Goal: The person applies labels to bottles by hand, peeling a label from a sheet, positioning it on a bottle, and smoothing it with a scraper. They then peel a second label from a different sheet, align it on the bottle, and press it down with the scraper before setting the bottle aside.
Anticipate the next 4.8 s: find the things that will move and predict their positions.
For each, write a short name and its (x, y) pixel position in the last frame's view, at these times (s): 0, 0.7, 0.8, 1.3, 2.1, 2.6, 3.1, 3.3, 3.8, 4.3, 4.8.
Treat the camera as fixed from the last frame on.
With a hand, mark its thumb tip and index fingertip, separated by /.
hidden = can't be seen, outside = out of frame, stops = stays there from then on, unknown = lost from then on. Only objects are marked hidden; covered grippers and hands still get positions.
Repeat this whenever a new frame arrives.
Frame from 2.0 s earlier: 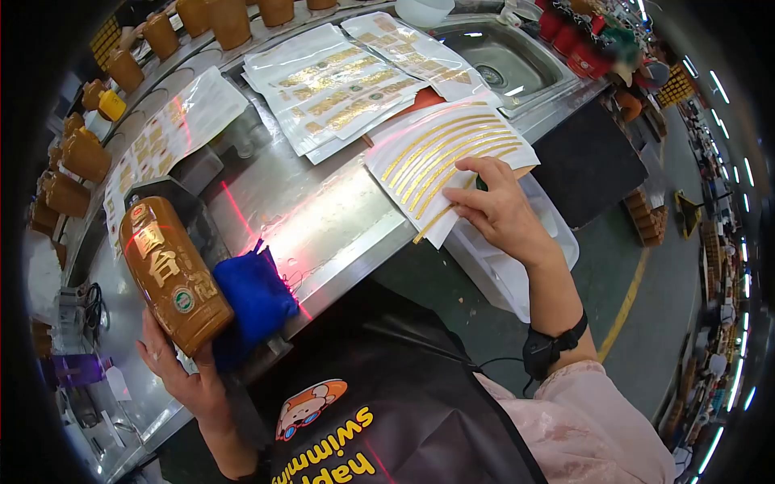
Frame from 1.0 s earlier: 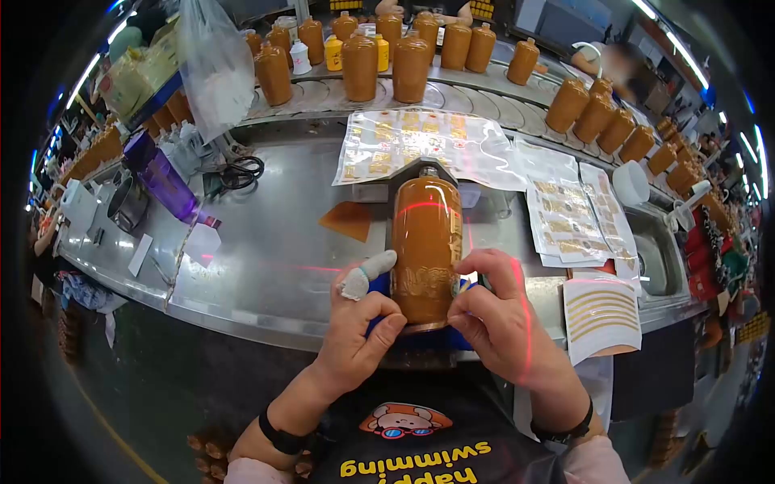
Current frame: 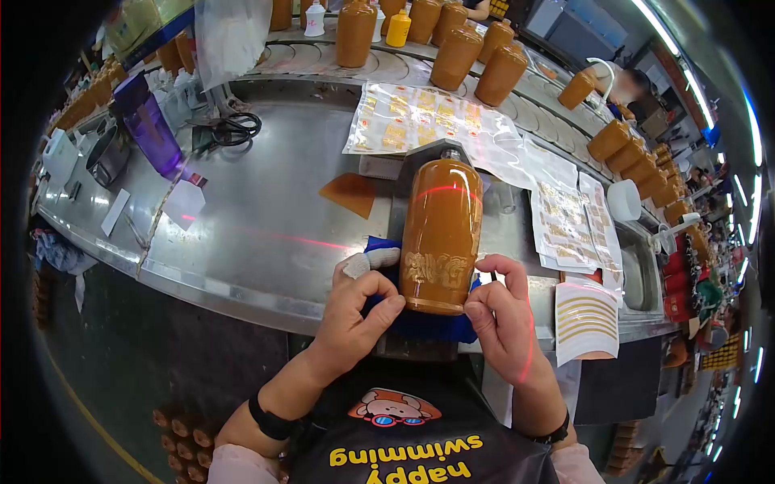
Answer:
thin gold strip label: (434, 305) (447, 309) (442, 307) (437, 306) (440, 307) (437, 308) (435, 307) (444, 309) (465, 311) (470, 312) (473, 310)
dark green scraper: hidden hidden hidden hidden hidden hidden hidden hidden (507, 312) (520, 313) (524, 311)
left hand: (397, 303)/(390, 305) (423, 299)/(396, 247) (416, 298)/(391, 246) (404, 292)/(393, 249) (415, 294)/(396, 249) (414, 294)/(396, 248) (397, 329)/(402, 324) (402, 334)/(410, 335) (429, 333)/(446, 339) (424, 329)/(437, 334) (425, 328)/(438, 334)
right hand: (466, 305)/(471, 306) (477, 306)/(481, 309) (472, 306)/(476, 309) (472, 298)/(471, 304) (469, 310)/(474, 307) (456, 313)/(472, 312) (454, 314)/(472, 314) (464, 317)/(473, 315) (477, 325)/(487, 319) (494, 324)/(501, 321) (499, 321)/(502, 315)

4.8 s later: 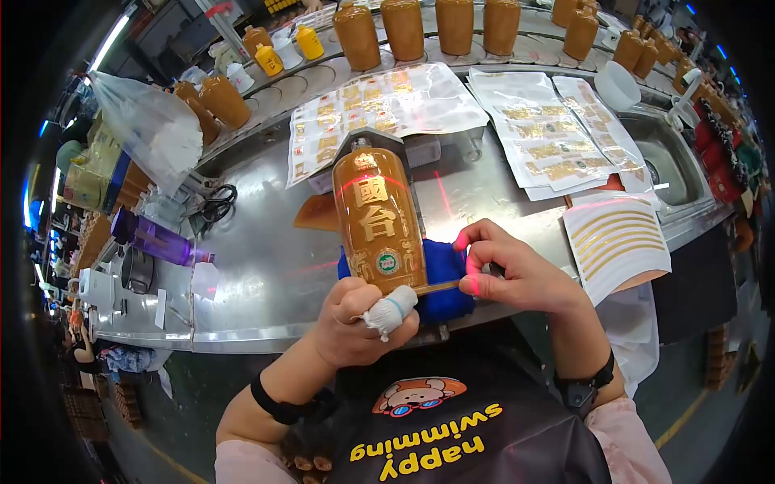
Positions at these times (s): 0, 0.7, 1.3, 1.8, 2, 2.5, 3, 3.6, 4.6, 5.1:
thin gold strip label: (435, 287) (425, 290) (421, 291) (422, 292) (423, 290) (415, 293) (430, 286) (422, 290) (412, 294) (414, 293)
dark green scraper: (495, 269) (497, 268) (490, 268) (488, 271) (485, 269) (473, 270) (471, 269) (471, 267) hidden hidden
left hand: (394, 318)/(403, 322) (384, 322)/(391, 323) (382, 329)/(390, 325) (386, 326)/(398, 321) (386, 324)/(398, 321) (380, 325)/(393, 322) (411, 311)/(430, 309) (397, 316)/(415, 318) (400, 291)/(374, 255) (399, 286)/(376, 254)
right hand: (463, 291)/(473, 281) (465, 288)/(478, 281) (459, 288)/(479, 283) (455, 292)/(473, 285) (453, 289)/(471, 285) (444, 293)/(451, 279) (442, 288)/(448, 275) (443, 284)/(451, 271) (426, 304)/(439, 287) (425, 303)/(441, 289)

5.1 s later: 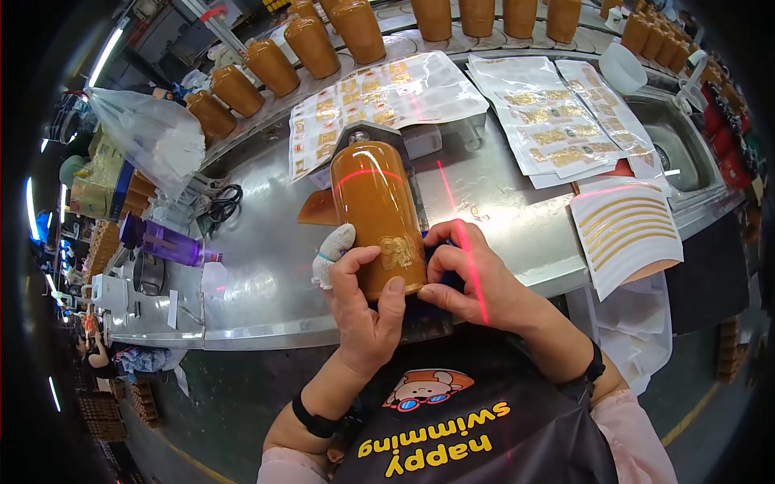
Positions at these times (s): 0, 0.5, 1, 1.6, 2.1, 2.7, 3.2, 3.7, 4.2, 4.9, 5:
thin gold strip label: (412, 288) (399, 292) (393, 295) (386, 298) (390, 294) (394, 293) (392, 294) (379, 295) hidden hidden hidden
dark green scraper: hidden hidden (478, 247) (421, 279) (423, 280) (423, 279) (430, 282) (425, 308) stops
left hand: (396, 281)/(372, 249) (370, 323)/(371, 310) (410, 318)/(426, 310) (398, 295)/(357, 247) (378, 311)/(374, 295) (385, 308)/(382, 295) (362, 301)/(376, 291) (362, 291)/(351, 272) (373, 292)/(357, 264) (375, 290)/(349, 260) (373, 289)/(348, 259)
right hand: (425, 297)/(440, 283) (425, 298)/(436, 282) (456, 254)/(454, 218) (417, 268)/(422, 244) (415, 269)/(420, 246) (417, 269)/(422, 246) (423, 273)/(426, 246) (422, 300)/(415, 266) (419, 305)/(411, 280) stops

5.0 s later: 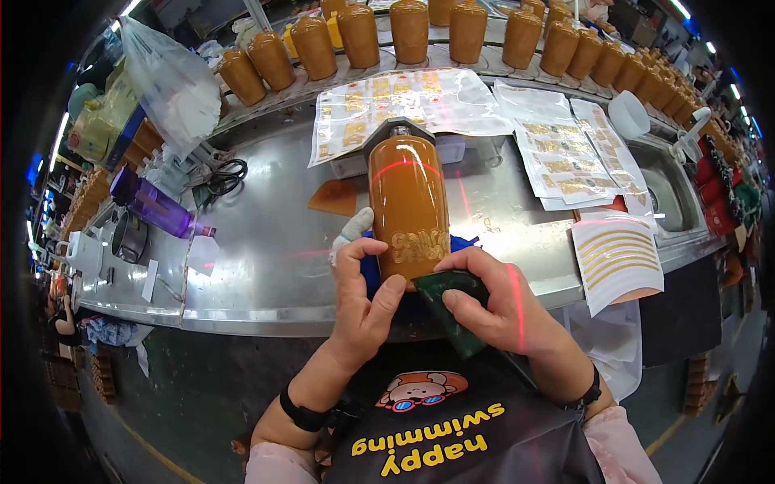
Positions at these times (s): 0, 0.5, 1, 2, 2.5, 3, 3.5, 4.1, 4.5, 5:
dark green scraper: (451, 305) (450, 306) (450, 307) (453, 306) (472, 297) (454, 279) (456, 282) (459, 281) (465, 280) hidden
left hand: (402, 279)/(382, 246) (401, 280)/(382, 247) (391, 284)/(373, 261) (391, 292)/(374, 273) (420, 314)/(430, 315) (423, 291)/(398, 231) (408, 296)/(372, 233) (427, 286)/(393, 221) (418, 305)/(435, 285) (359, 285)/(354, 245)
right hand: (450, 297)/(446, 272) (448, 298)/(444, 273) (449, 298)/(444, 271) (452, 298)/(448, 273) (470, 287)/(466, 263) (452, 269)/(457, 247) (453, 270)/(458, 248) (455, 273)/(459, 251) (467, 271)/(462, 246) (637, 184)/(634, 176)

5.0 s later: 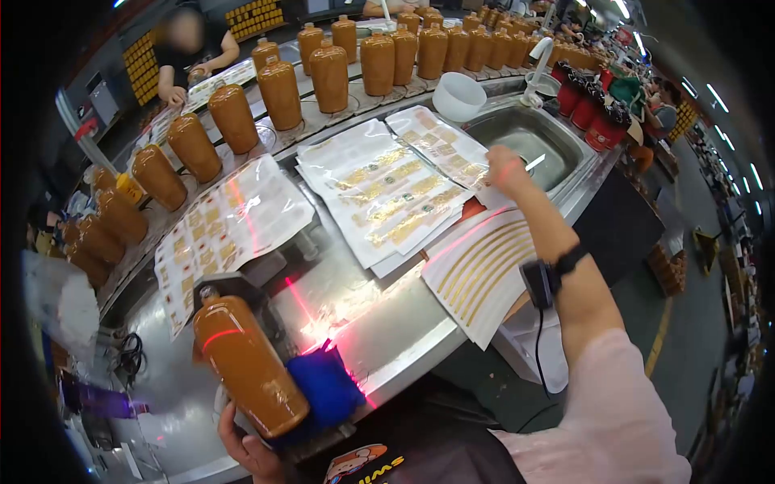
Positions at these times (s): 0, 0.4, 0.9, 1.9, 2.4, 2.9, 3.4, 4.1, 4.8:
brown ceramic bottle with gold lettering: (247, 364) (244, 369) (244, 366) (249, 362) (240, 365) (229, 376) (243, 366) stops
square gold character label: (481, 177) (496, 178) (508, 172) (399, 203) (265, 251) (231, 358) (237, 353) stops
left hand: (243, 439)/(228, 403) (239, 434)/(222, 401) (237, 429)/(222, 397) (287, 442)/(233, 396) (296, 421)/(216, 384) (257, 426)/(198, 374) (225, 353)/(192, 320) (234, 359)/(190, 323) (213, 350)/(196, 317)
right hand: (489, 167)/(484, 160) (504, 173)/(512, 178) (519, 163)/(521, 163) (380, 146)/(382, 138) (276, 236)/(281, 226) (220, 347)/(217, 338) (241, 355)/(217, 338) (261, 386)/(220, 354) (251, 379)/(219, 340)

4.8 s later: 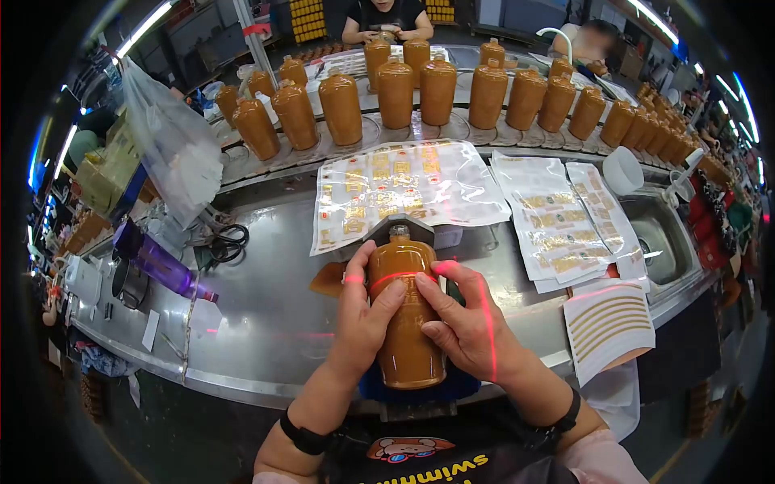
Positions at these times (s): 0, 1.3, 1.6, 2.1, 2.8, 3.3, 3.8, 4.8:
dark green scraper: (442, 284) (438, 361) (438, 362) (438, 363) (447, 316) (454, 281) (429, 229) (473, 207)
right hand: (423, 328)/(421, 279) (444, 335)/(442, 329) (444, 335)/(444, 330) (445, 336)/(444, 330) (472, 311)/(453, 269) (465, 301)/(449, 266) (426, 241)/(432, 222) (477, 214)/(474, 199)

